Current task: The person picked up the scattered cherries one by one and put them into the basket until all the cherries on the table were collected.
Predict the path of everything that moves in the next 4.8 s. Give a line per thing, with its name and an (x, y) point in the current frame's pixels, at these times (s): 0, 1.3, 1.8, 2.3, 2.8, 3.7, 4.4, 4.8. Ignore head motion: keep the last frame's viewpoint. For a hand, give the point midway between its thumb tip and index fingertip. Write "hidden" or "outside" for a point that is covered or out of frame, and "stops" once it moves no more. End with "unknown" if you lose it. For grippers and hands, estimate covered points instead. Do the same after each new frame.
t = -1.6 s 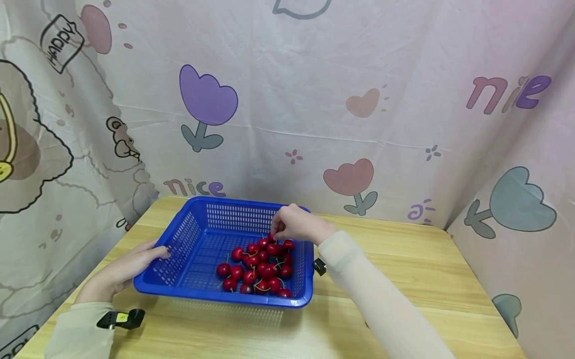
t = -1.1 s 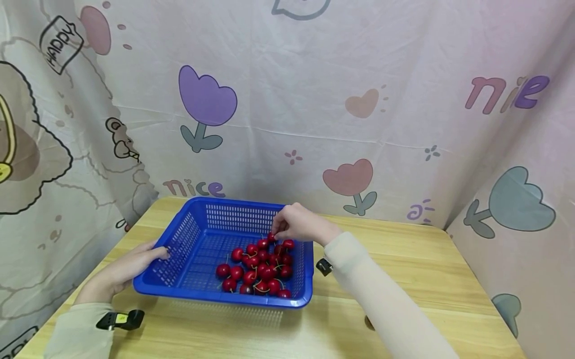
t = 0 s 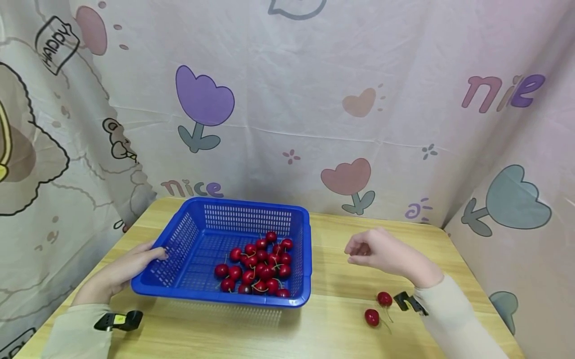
red cherry with stem: (371, 317) (371, 317) (371, 317) (371, 317) (370, 320) (363, 302) (333, 260) (310, 234)
right hand: (343, 263) (384, 335) (379, 339) (379, 331) (378, 329) (370, 308) (342, 263) (317, 236)

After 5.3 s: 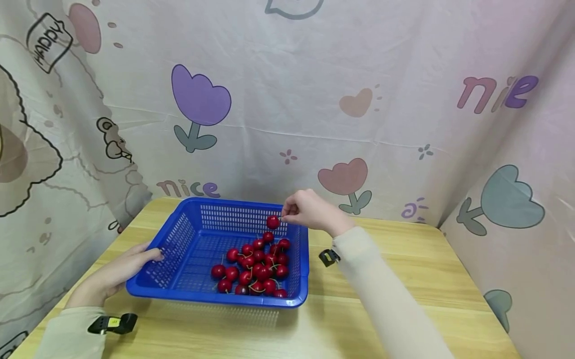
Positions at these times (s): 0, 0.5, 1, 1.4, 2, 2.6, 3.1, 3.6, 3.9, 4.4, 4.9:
red cherry with stem: (273, 221) (248, 227) (230, 234) (222, 235) stops
right hand: (277, 222) (251, 227) (238, 232) (238, 233) (250, 233) (286, 241) (322, 255) (359, 288) (374, 311) (380, 319) (385, 306)

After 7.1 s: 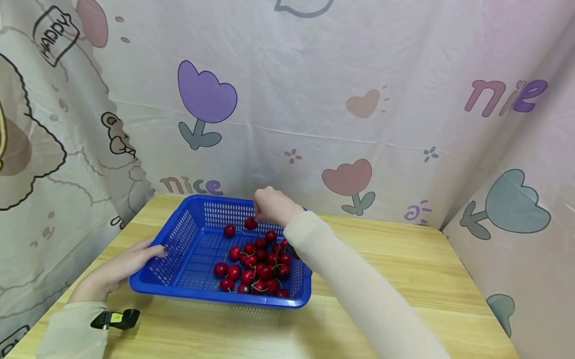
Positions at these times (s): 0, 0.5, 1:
red cherry with stem: (251, 223) (241, 230) (229, 231)
right hand: (252, 221) (239, 229) (239, 230)

